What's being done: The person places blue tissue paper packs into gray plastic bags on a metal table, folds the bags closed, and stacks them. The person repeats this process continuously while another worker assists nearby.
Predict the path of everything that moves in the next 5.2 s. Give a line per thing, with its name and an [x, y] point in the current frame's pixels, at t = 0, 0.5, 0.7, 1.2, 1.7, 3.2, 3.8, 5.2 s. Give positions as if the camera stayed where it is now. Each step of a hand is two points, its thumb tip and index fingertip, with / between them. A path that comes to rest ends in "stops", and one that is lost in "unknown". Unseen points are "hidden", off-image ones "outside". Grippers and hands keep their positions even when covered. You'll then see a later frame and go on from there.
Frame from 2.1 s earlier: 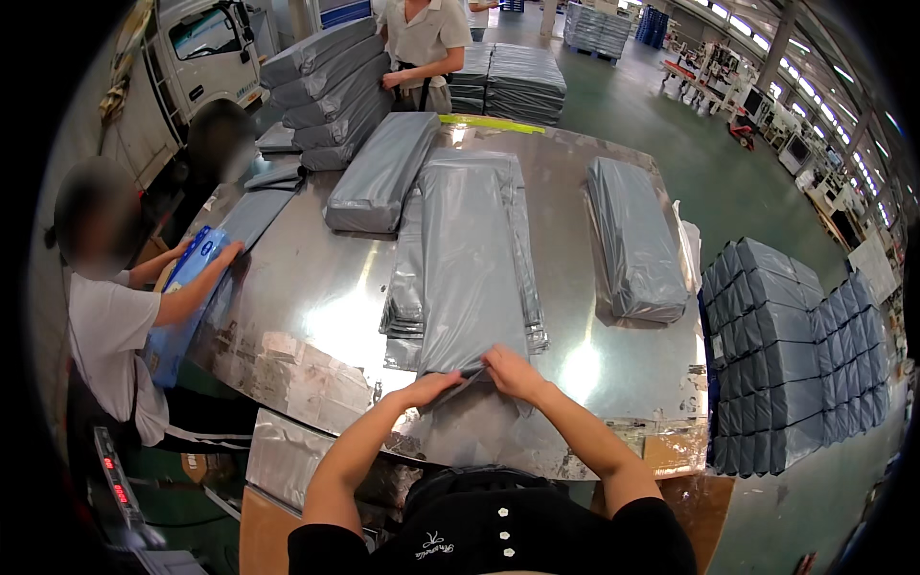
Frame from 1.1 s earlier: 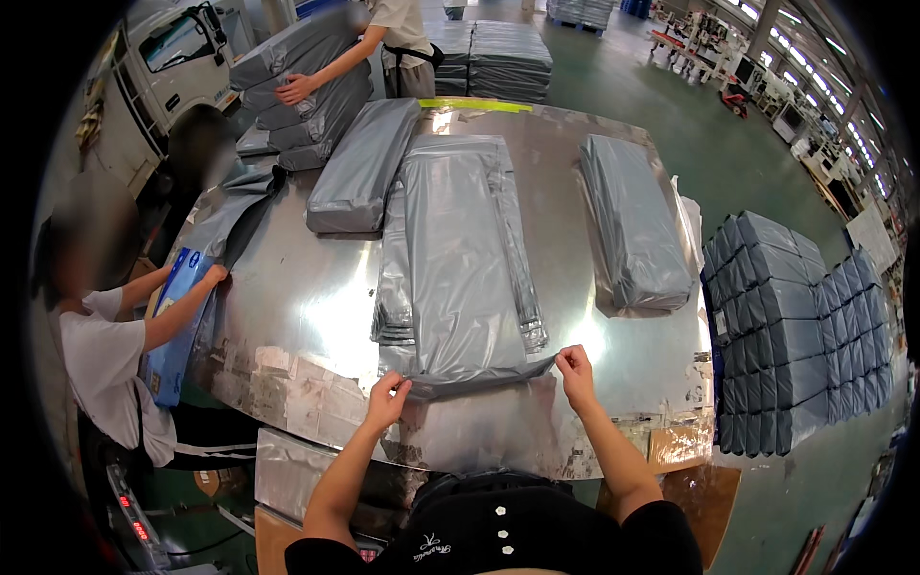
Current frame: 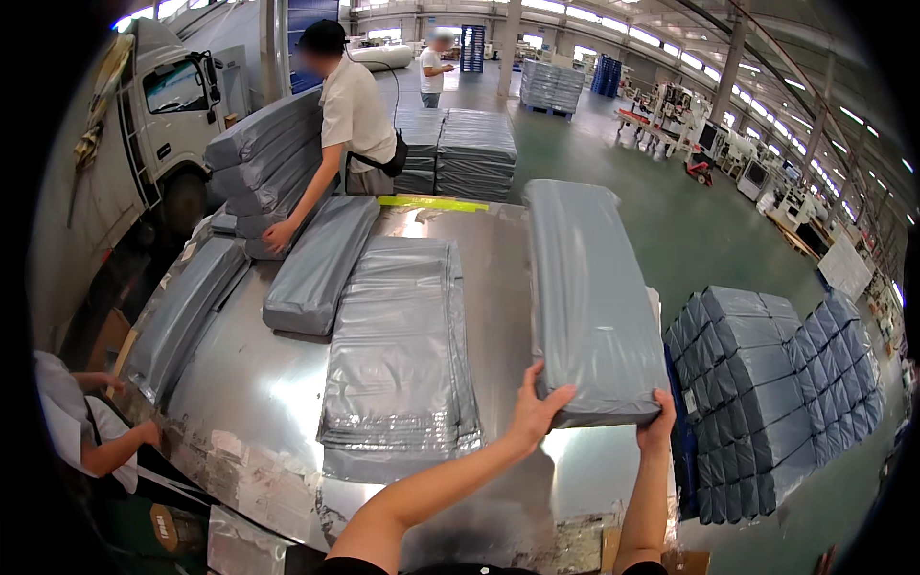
left hand: [565, 389]/[541, 370] [597, 375]/[571, 364] [562, 394]/[550, 389] [413, 532]/[417, 540] [344, 568]/[356, 571] outside unknown
right hand: [656, 392]/[650, 383] [661, 360]/[651, 358] [649, 385]/[649, 387] [461, 495]/[457, 487] [364, 544]/[369, 533] [358, 544]/[363, 535] [355, 546]/[361, 537] [352, 489]/[352, 486]

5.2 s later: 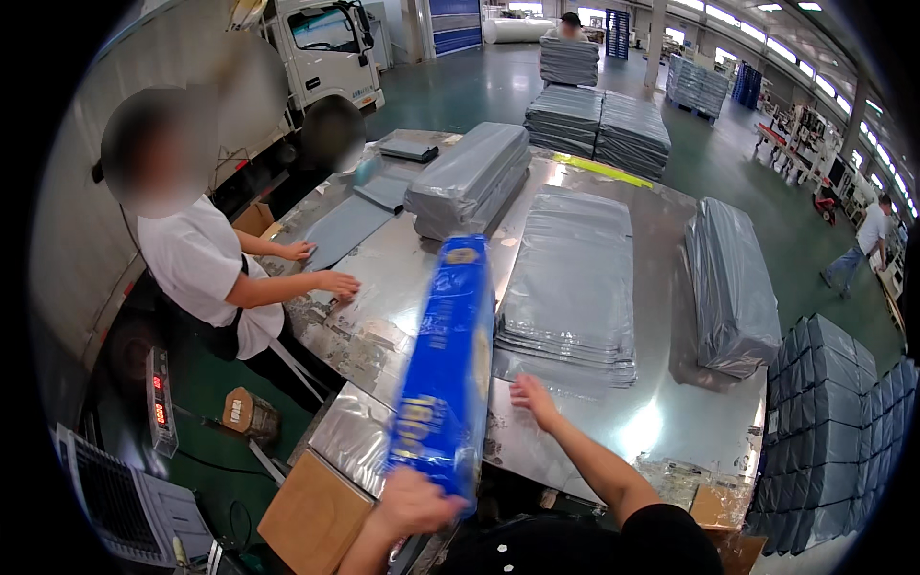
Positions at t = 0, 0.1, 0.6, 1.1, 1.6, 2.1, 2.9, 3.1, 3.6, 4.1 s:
blue tissue paper pack: [446, 367] [501, 368] [616, 375] [624, 440] [577, 447] [606, 382] [580, 329] [581, 329] [570, 345] [531, 467]
gray plastic bag: [569, 276] [569, 276] [569, 276] [583, 235] [577, 223] [581, 214] [589, 202] [595, 201] [592, 213] [591, 281]
left hand: [444, 507]/[432, 505] [488, 479]/[475, 468] [586, 441]/[584, 425] [531, 317]/[538, 305] [528, 300]/[530, 292] [529, 277]/[529, 272] [558, 253]/[556, 241] [557, 252]/[555, 244] [541, 280]/[542, 278] [496, 420]/[506, 417]
right hand: [520, 382]/[514, 383] [536, 355]/[527, 355] [643, 362]/[631, 354] [666, 425]/[671, 399] [638, 402]/[620, 407] [642, 352]/[623, 360] [623, 270]/[625, 269] [620, 276]/[622, 274] [611, 323]/[610, 321] [604, 446]/[603, 447]

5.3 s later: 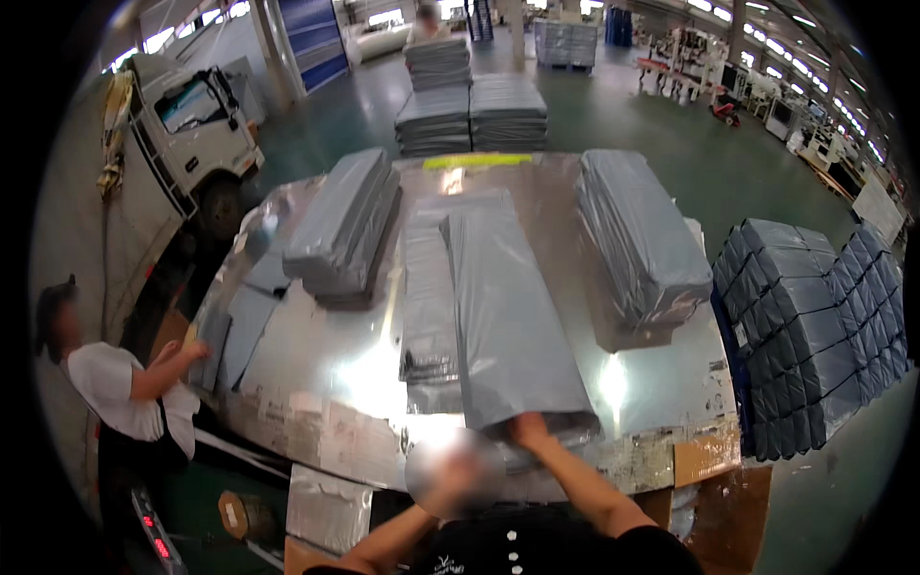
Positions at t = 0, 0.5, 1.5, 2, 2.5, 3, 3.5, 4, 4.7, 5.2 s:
gray plastic bag: [510, 316] [510, 331] [514, 337] [504, 320] [509, 317] [506, 332] [508, 332] [504, 331] [549, 285] [661, 208]
left hand: [481, 458]/[478, 462] [467, 471]/[471, 470] [461, 475]/[466, 475] [503, 429]/[517, 417] [509, 431]/[519, 418] [480, 464]/[480, 454] [473, 444]/[471, 443] [462, 433]/[462, 442] [523, 347]/[507, 337] [672, 267]/[648, 267]
right hand: [508, 417]/[507, 396] [469, 463]/[467, 455] [659, 467]/[664, 471] [538, 473]/[530, 461] [531, 447]/[528, 440] [531, 435]/[534, 430] [571, 442]/[585, 404] [596, 407]/[596, 407] [628, 335]/[622, 299] [738, 255]/[727, 246]

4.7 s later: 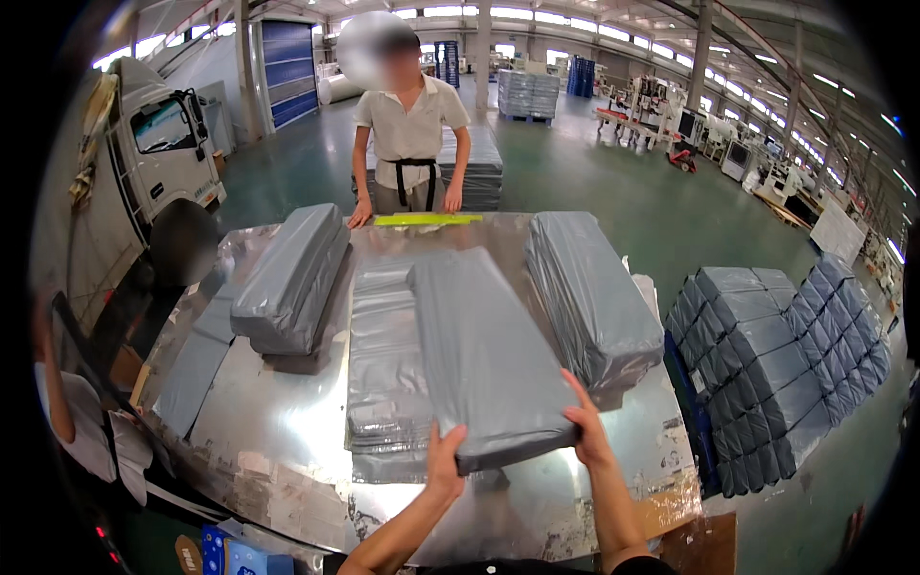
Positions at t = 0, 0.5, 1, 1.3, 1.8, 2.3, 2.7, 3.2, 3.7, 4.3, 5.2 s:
gray plastic bag: [492, 356] [611, 270] [613, 262] stops
blue tissue paper pack: [237, 555] [237, 555] [237, 555] outside outside [417, 428] [557, 471] [475, 452] [447, 421] [407, 383] hidden
gray plastic bag: [385, 359] [385, 359] [385, 359] [385, 359] [385, 359] [385, 359] [385, 359] [407, 325] [396, 317] [403, 317] [433, 391]
left hand: [461, 430]/[446, 415] [619, 339]/[595, 337] [283, 538]/[279, 534] outside [270, 567]/outside [372, 406]/[387, 419] [430, 436]/[430, 437] [380, 396]/[377, 392] [365, 377]/[364, 375] [372, 378]/[368, 378] [407, 516]/[408, 524]
right hand: [569, 417]/[564, 378] [690, 318]/[679, 309] [475, 474]/[472, 470] outside outside [458, 494]/[515, 397] [577, 489]/[599, 431] [542, 457]/[525, 440] [496, 415]/[479, 409] [453, 343]/[451, 340] [522, 491]/[531, 490]

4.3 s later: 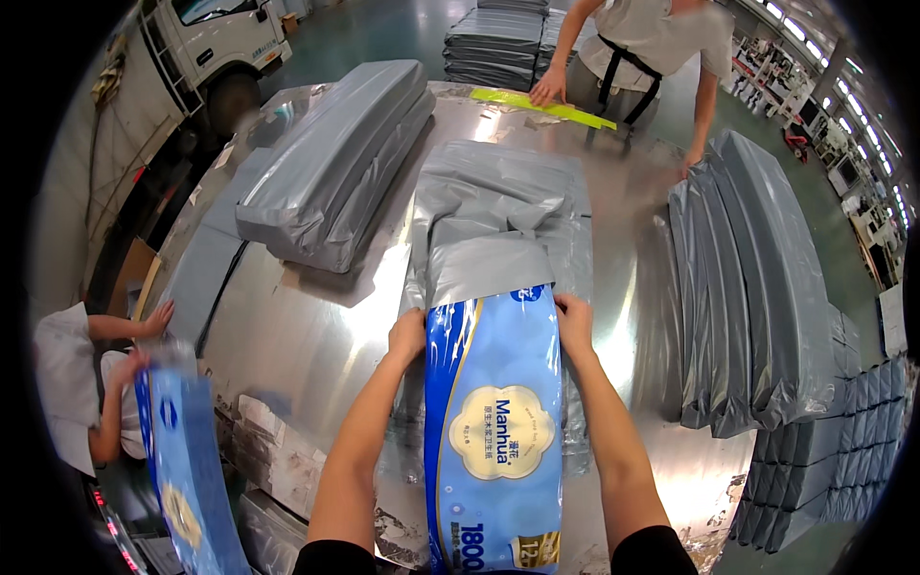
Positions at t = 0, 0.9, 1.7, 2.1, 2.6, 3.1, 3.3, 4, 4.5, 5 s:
gray plastic bag: [492, 252] [515, 372] [509, 393] [510, 388] [508, 378] [508, 395] [510, 413] [519, 400] [517, 382] [501, 357]
left hand: [427, 328]/[421, 325] [434, 519]/[433, 525] [426, 542]/[435, 544] [417, 541]/[420, 540] [479, 514]/[497, 506] [480, 542]/[491, 521] [450, 566]/[465, 548] [452, 530]/[449, 525] [437, 519]/[439, 518] [432, 477]/[423, 454]
right hand: [556, 311]/[554, 305] [578, 532]/[586, 530] [428, 552]/[429, 545] outside/[648, 572] [494, 559]/[492, 549] [519, 563]/[520, 559] [520, 557]/[528, 554] [577, 568]/[601, 552] [608, 501]/[607, 498] [559, 461]/[565, 440]

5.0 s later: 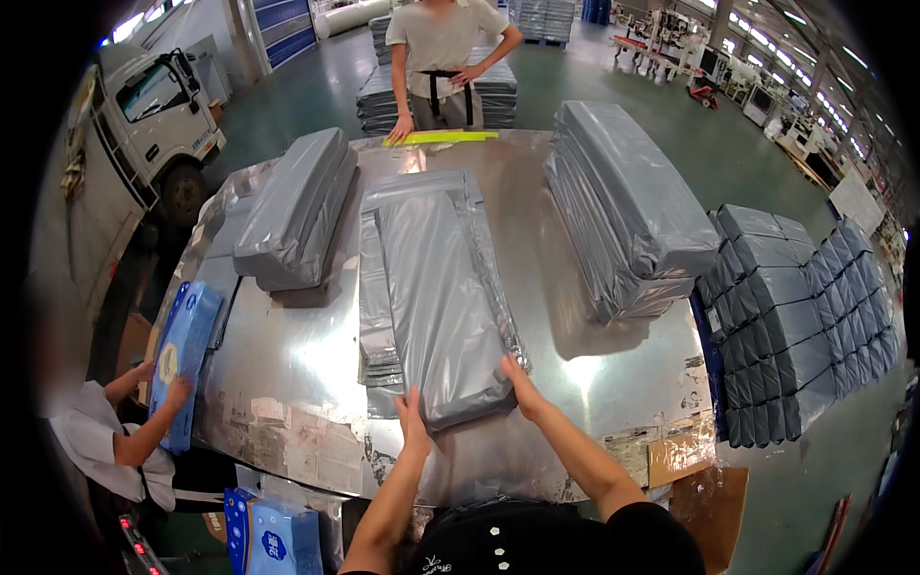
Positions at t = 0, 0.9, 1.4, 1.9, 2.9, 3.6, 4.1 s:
gray plastic bag: [443, 305] [682, 133] [657, 158] stops
blue tissue paper pack: [273, 535] [273, 535] [273, 535] outside [531, 407] [442, 374] [458, 326]
gray plastic bag: hidden [420, 298] [420, 298] [420, 298] [420, 298] [408, 244] [410, 220]
left hand: [407, 393]/[402, 389] [706, 217]/[669, 190] [414, 423]/[413, 420] outside [458, 378]/[450, 379] [403, 291]/[392, 290] [398, 274]/[396, 267]
right hand: [503, 362]/[509, 355] [775, 223]/[752, 211] [653, 317]/[651, 310] [408, 541]/[406, 533] [563, 395]/[568, 329] [508, 379]/[499, 386] [507, 305]/[503, 303]

